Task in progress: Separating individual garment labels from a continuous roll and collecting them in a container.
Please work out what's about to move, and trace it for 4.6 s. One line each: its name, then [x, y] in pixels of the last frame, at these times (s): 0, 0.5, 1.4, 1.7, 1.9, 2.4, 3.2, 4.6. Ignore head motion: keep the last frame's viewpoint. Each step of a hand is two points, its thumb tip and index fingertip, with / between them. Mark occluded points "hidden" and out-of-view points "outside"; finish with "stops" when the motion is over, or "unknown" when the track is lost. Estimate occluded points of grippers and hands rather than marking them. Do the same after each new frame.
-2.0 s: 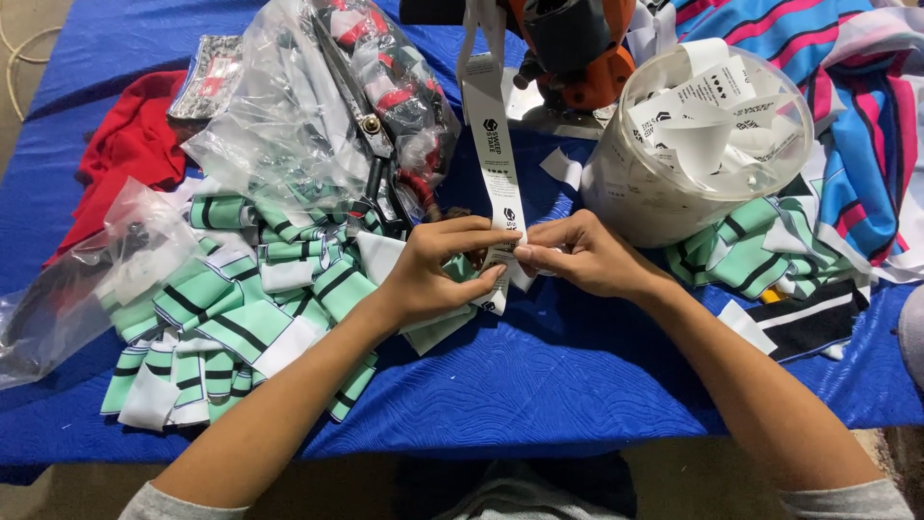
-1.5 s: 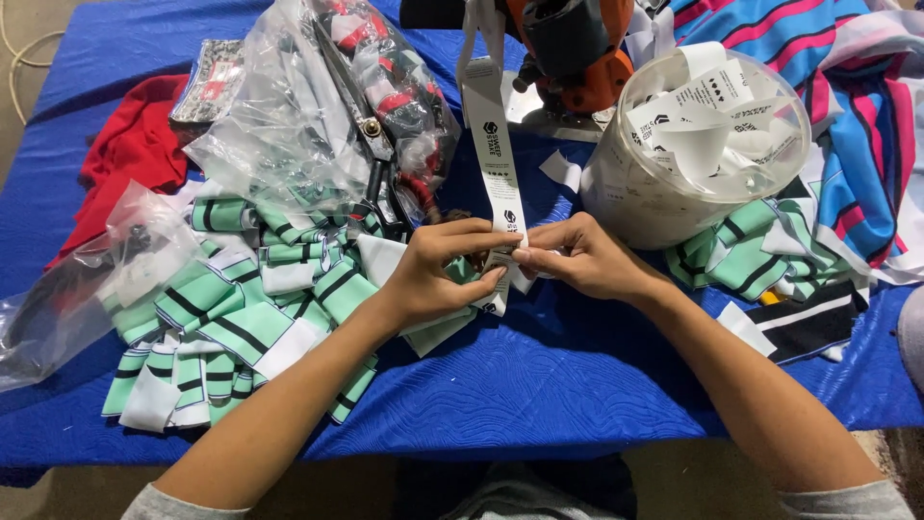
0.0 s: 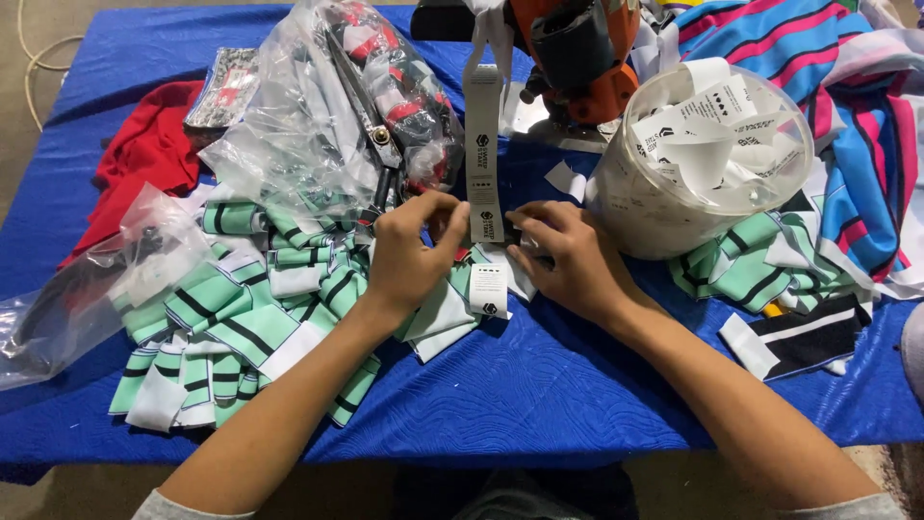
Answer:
thread snips with white wrapped handle: [528, 240] [531, 238] [551, 235] [551, 235] [527, 244] [564, 238] [573, 220] hidden
short white printed label piece: [488, 286] [489, 286] [476, 234] [483, 234] [487, 233] [503, 247] [499, 220] [680, 79]
left hand: [471, 205]/[469, 217] [485, 247]/[487, 223] [488, 226]/[488, 228] [481, 215]/[482, 221] [497, 234]/[487, 223] [487, 227]/[484, 236] [483, 227]/[501, 206] [799, 217]/[764, 190]
right hand: [513, 248]/[508, 219] [515, 246]/[509, 220] [548, 508]/[564, 506] [516, 287]/[526, 296] [515, 274]/[513, 224] [521, 251]/[530, 233] [538, 217]/[535, 216] [533, 238]/[542, 228]

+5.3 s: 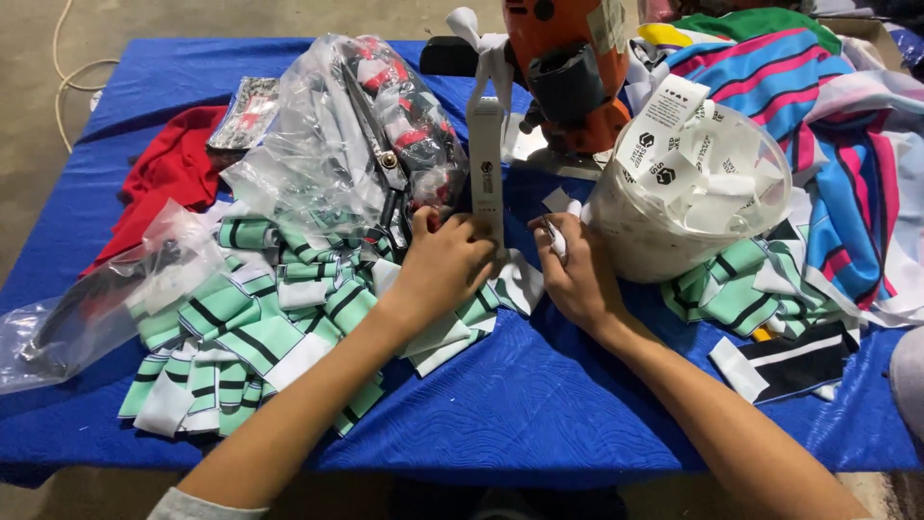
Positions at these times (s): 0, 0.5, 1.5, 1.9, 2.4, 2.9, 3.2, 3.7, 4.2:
long white printed label strip: [487, 173] [508, 195] [502, 224] [474, 238] [489, 234] [489, 227] [490, 220] [488, 207] [482, 190]
thread snips with white wrapped handle: [554, 240] [571, 244] [564, 256] [573, 346] [563, 262] [549, 282] [551, 268] [563, 267] [542, 265]
left hand: [489, 268]/[488, 253] [524, 293]/[512, 277] [502, 267]/[489, 233] [452, 214]/[442, 205] [484, 242]/[479, 234] [487, 238]/[483, 224] [488, 245]/[488, 230] [490, 258]/[495, 239] [487, 248]/[485, 233]
right hand: [535, 235]/[529, 227] [522, 241]/[533, 246] [516, 265]/[535, 256] [565, 414]/[575, 381] [516, 272]/[528, 261] [520, 299]/[505, 289] [525, 276]/[506, 267] [537, 266]/[513, 270] [537, 257]/[513, 243]

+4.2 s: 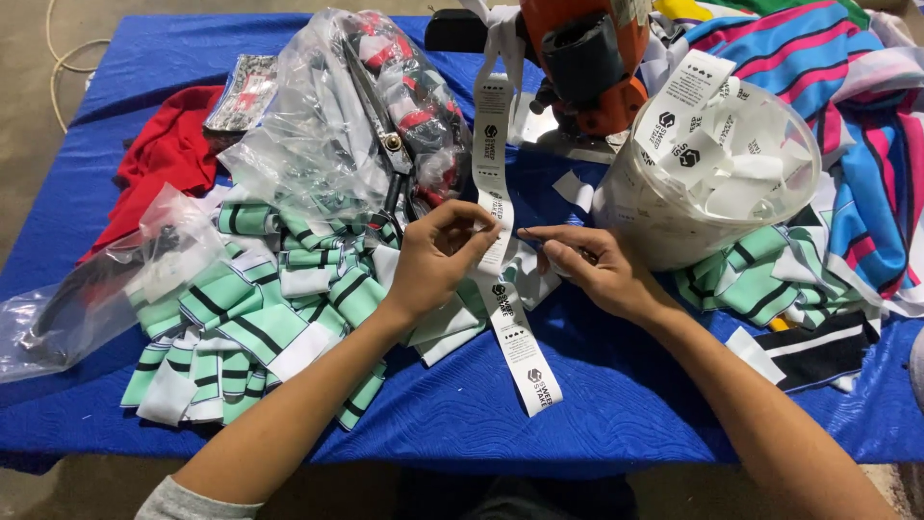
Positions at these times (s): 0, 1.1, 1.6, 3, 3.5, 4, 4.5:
long white printed label strip: [492, 173] [508, 161] stops
thread snips with white wrapped handle: [554, 253] [542, 265] stops
left hand: [497, 234]/[495, 219] [513, 273]/[526, 230] [514, 275]/[528, 233] stops
right hand: [550, 244]/[524, 229] [544, 262]/[520, 254] [540, 268]/[518, 265] [537, 265]/[525, 281] stops

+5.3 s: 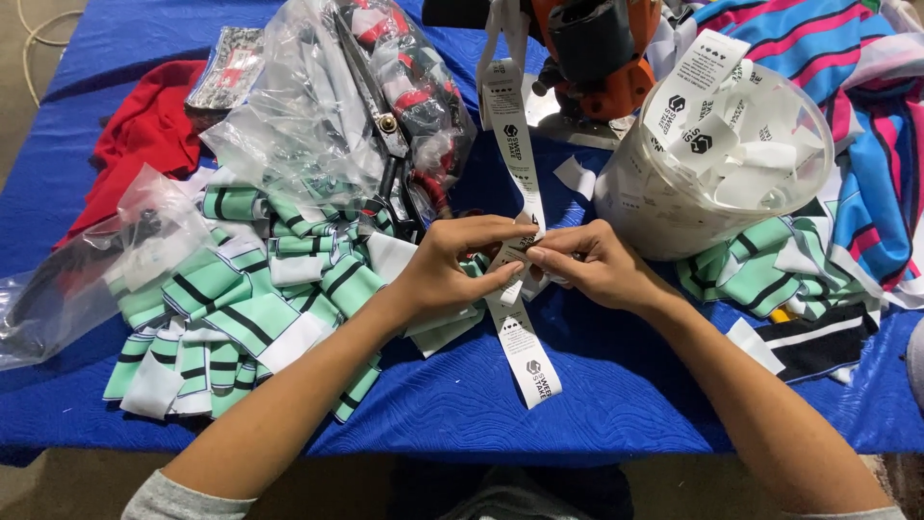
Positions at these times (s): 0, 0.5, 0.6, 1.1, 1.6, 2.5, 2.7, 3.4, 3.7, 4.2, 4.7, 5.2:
long white printed label strip: [513, 142] [512, 143] [512, 142] [512, 141] [487, 139] [497, 139] [491, 132] [490, 128] [491, 129] [491, 119] [495, 138] [495, 138]
thread snips with white wrapped handle: [534, 253] [531, 254] [531, 254] [531, 253] [555, 231] [554, 253] [554, 229] [531, 237] [532, 236] [568, 237] stops
longer white printed label piece: hidden hidden hidden hidden [507, 316] [516, 331] [511, 324] [499, 331] [500, 332] [500, 312] [519, 240] [508, 245]
left hand: [521, 269]/[537, 230] [522, 270]/[539, 228] [522, 270]/[539, 228] [524, 271]/[540, 226] [501, 225]/[491, 171] [528, 265]/[538, 196] [513, 248]/[517, 179] [502, 242]/[520, 177] [508, 248]/[528, 187] [510, 235]/[496, 168] [528, 262]/[529, 189] [526, 244]/[533, 238]
right hand: [528, 256]/[528, 279] [530, 256]/[525, 274] [530, 255]/[522, 273] [531, 254]/[527, 277] [542, 219]/[531, 196] [519, 236]/[517, 237] [540, 227]/[548, 196] [524, 247]/[532, 214] [529, 240]/[527, 221] [519, 241]/[533, 193] [563, 208]/[571, 204] [560, 203]/[564, 180]

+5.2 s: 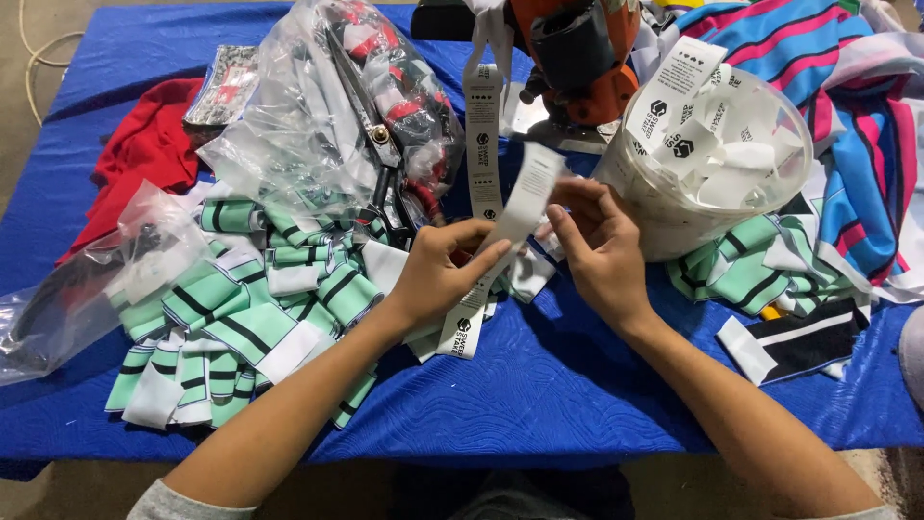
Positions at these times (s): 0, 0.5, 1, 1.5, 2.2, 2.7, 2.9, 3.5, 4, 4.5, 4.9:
long white printed label strip: [482, 144] [482, 144] [482, 144] [482, 144] [482, 144] [482, 144] [491, 148] [496, 145] [520, 164] [507, 178] [501, 180]
thread snips with white wrapped handle: [547, 238] [547, 238] [547, 238] [547, 238] [547, 238] [547, 238] [547, 238] [547, 238] [547, 238] [545, 213] [554, 212]
longer white printed label piece: [498, 248] [498, 253] [527, 219] [533, 229] [496, 262] [625, 215] [838, 109] [738, 166] [783, 134] stops
left hand: [516, 247]/[522, 241] [516, 244]/[525, 245] [503, 248]/[513, 236] [513, 243]/[514, 248] [513, 254]/[518, 247] [511, 256]/[526, 218] [512, 249]/[511, 209] [506, 249]/[509, 239] [549, 315]/[550, 315] [545, 351]/[544, 354] [544, 361]/[537, 352]
right hand: [548, 206]/[551, 184] [506, 249]/[510, 225] [564, 208]/[538, 215] [566, 202]/[545, 224] [512, 246]/[514, 231] [666, 222]/[668, 221] [867, 124]/[876, 134] [744, 162]/[795, 249] [834, 158]/[840, 128] [545, 241]/[550, 210] [548, 227]/[548, 219]

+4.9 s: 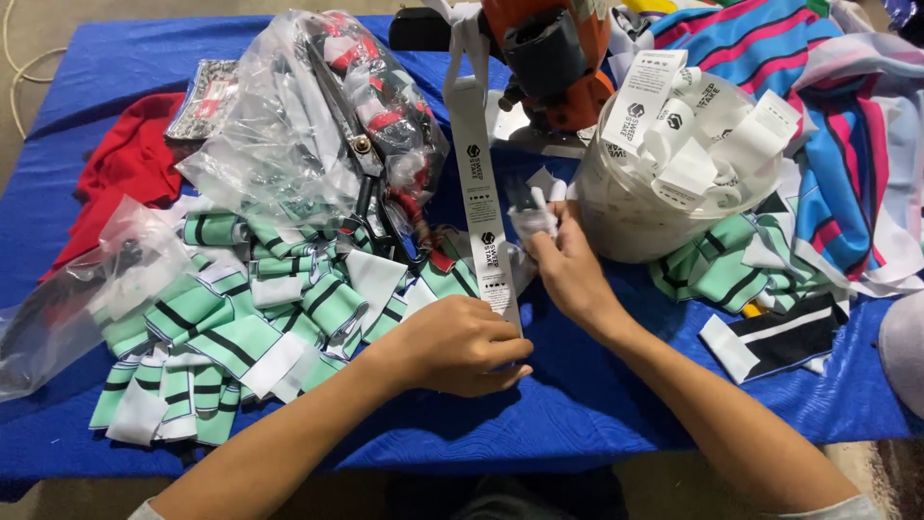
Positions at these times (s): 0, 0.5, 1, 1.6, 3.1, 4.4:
thread snips with white wrapped handle: [531, 218] [539, 233] [559, 219] [532, 255] [522, 270] [522, 271]
left hand: [527, 366]/[520, 357] [515, 317]/[516, 303] [492, 261]/[464, 202] [478, 247]/[485, 210] [496, 279]/[507, 232] [499, 285]/[511, 239]
right hand: [530, 233]/[530, 225] [489, 248]/[507, 250] [513, 225]/[533, 252] [532, 239]/[506, 263] [505, 269]/[542, 303] [505, 272]/[541, 302]

